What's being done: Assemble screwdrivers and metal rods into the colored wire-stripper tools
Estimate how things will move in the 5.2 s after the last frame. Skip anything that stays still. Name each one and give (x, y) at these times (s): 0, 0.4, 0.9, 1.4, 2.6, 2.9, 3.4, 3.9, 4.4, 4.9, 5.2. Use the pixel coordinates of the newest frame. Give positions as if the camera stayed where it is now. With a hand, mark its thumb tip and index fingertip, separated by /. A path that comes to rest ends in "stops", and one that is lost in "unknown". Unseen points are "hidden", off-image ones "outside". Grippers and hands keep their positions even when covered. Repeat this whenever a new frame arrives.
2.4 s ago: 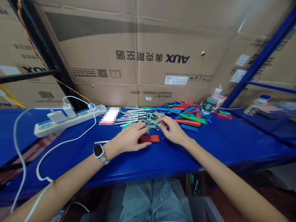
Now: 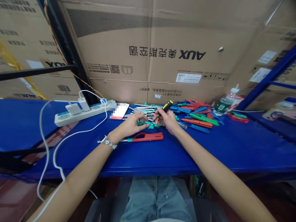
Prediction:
black and yellow screwdriver: (166, 107) (167, 107) (168, 116) stops
red tool body with metal rod: (147, 138) (147, 138) (148, 137) (153, 132) (157, 131) (159, 135) (162, 135) (163, 135) (163, 135) (162, 139) (164, 134)
red handle cover half: (149, 136) (149, 136) (150, 136) (155, 131) (158, 133) (160, 136) (163, 136) (164, 137) (164, 136) (163, 141) (165, 135)
small green collar: (130, 140) (130, 140) hidden hidden (146, 115) (147, 114) (149, 112) (145, 100) (146, 95) (135, 92) hidden
left hand: (149, 124)/(148, 122) (151, 126)/(150, 127) (151, 136)/(147, 132) (153, 135)/(151, 130) (148, 105)/(150, 113) (149, 107)/(152, 113) (151, 109)/(150, 112) (145, 93)/(147, 98) (143, 85)/(146, 93) (130, 82)/(135, 90) (145, 108)/(145, 111)
right hand: (156, 106)/(156, 113) (156, 106)/(156, 113) (162, 116)/(165, 120) (169, 123)/(172, 116) (146, 114)/(146, 122) (143, 114)/(145, 120) (149, 113)/(149, 121) (149, 115)/(150, 122) (150, 113)/(152, 120) (147, 118)/(150, 125) (153, 111)/(155, 117)

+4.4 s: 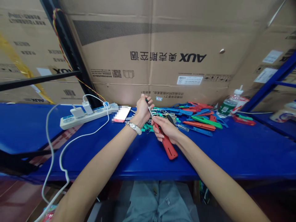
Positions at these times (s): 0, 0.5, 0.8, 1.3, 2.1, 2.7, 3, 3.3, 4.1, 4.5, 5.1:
red tool body with metal rod: (163, 138) (162, 143) (165, 137) (164, 134) (152, 139) (152, 141) (154, 140) (153, 140) (153, 139) (152, 139) (157, 139)
red handle cover half: (165, 139) (164, 144) (166, 139) (165, 135) (153, 137) (153, 139) (154, 138) (153, 138) (153, 137) (156, 133) (157, 114)
small green collar: (146, 99) (136, 95) hidden hidden hidden hidden hidden hidden hidden hidden hidden
left hand: (143, 89)/(146, 97) (131, 86)/(135, 93) (146, 111)/(146, 114) (141, 116)/(145, 114) (150, 142)/(150, 136) (152, 144)/(150, 139) (149, 142)/(149, 138) (146, 139)/(145, 138) (146, 138)/(145, 138) (145, 138)/(144, 138) (155, 144)/(152, 137)
right hand: (150, 116)/(152, 123) (147, 121)/(150, 128) (154, 114)/(155, 121) (152, 117)/(150, 120) (154, 144)/(152, 137) (155, 136)/(155, 138) (153, 144)/(152, 138) (150, 145)/(151, 139) (150, 143)/(151, 139) (153, 134)/(153, 130) (151, 118)/(152, 114)

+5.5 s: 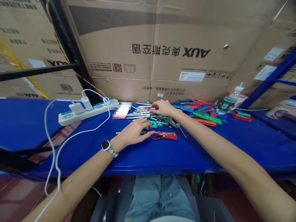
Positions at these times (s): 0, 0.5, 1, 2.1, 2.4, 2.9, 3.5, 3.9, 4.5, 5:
green plastic trigger: hidden hidden (149, 115) (155, 126) (154, 133) (155, 134) (156, 135) (156, 135) (157, 136) (159, 136)
left hand: (154, 132)/(152, 130) (146, 116)/(145, 119) (148, 118)/(149, 115) (154, 125)/(156, 125) (153, 132)/(154, 134) (153, 131)/(155, 133) (153, 133)/(153, 135) (155, 134)/(155, 135) (154, 135)/(155, 136) (153, 136)/(153, 137)
right hand: (151, 110)/(152, 107) (153, 121)/(153, 123) (150, 119)/(151, 120) (156, 122)/(158, 128) (162, 131)/(160, 130) (161, 133)/(158, 130) (160, 133)/(157, 130) (161, 133)/(156, 131) (154, 137)/(156, 134) (157, 136)/(157, 136)

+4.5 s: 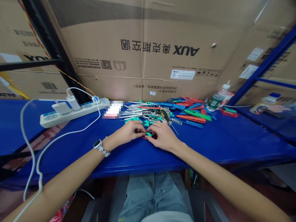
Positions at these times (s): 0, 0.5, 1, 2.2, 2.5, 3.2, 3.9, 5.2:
left hand: (146, 134)/(147, 135) (145, 135)/(145, 136) (145, 134)/(144, 136) (143, 133)/(144, 136) (143, 133)/(144, 135) (142, 132)/(144, 135) (141, 133)/(142, 137) (137, 115)/(144, 117)
right hand: (146, 136)/(148, 133) (149, 135)/(149, 135) (150, 135)/(151, 137) (152, 134)/(151, 135) (150, 134)/(151, 133) (152, 134)/(149, 136) (152, 137)/(149, 133) (145, 106)/(143, 105)

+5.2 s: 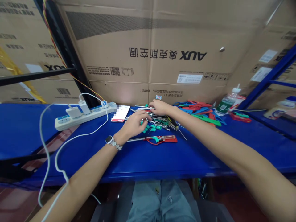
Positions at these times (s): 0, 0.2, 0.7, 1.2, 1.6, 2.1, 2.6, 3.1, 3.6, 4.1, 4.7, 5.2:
red handle cover half: (154, 109) (154, 110) (155, 101) (155, 115) (161, 140) (157, 137) (159, 136) stops
left hand: (145, 119)/(151, 121) (139, 117)/(145, 120) (136, 114)/(141, 115) (141, 115)/(145, 116) (140, 114)/(145, 115) (143, 119)/(147, 121) (159, 146)/(155, 136) (159, 143)/(155, 137) stops
right hand: (152, 110)/(149, 109) (153, 111)/(151, 110) (156, 104)/(153, 104) (158, 119)/(154, 115) (164, 144)/(160, 134) (158, 143)/(155, 136) (159, 142)/(156, 136) (160, 141)/(157, 136) (161, 140)/(160, 135) stops

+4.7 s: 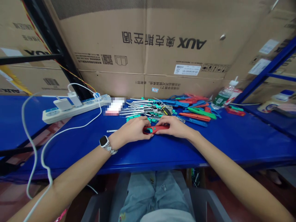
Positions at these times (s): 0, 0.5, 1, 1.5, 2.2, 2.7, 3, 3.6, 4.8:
left hand: (153, 135)/(149, 130) (154, 136)/(149, 130) (151, 136)/(148, 131) (149, 130)/(146, 129) (148, 129)/(148, 128) (149, 129)/(153, 126) (151, 130)/(157, 130) (148, 129)/(150, 128) (148, 126)/(149, 123)
right hand: (156, 133)/(155, 129) (156, 134)/(155, 130) (156, 133)/(158, 130) (156, 132)/(158, 127) (157, 131)/(162, 133) (156, 132)/(155, 128) (156, 132)/(155, 129) (156, 132)/(157, 130) (157, 130)/(158, 129)

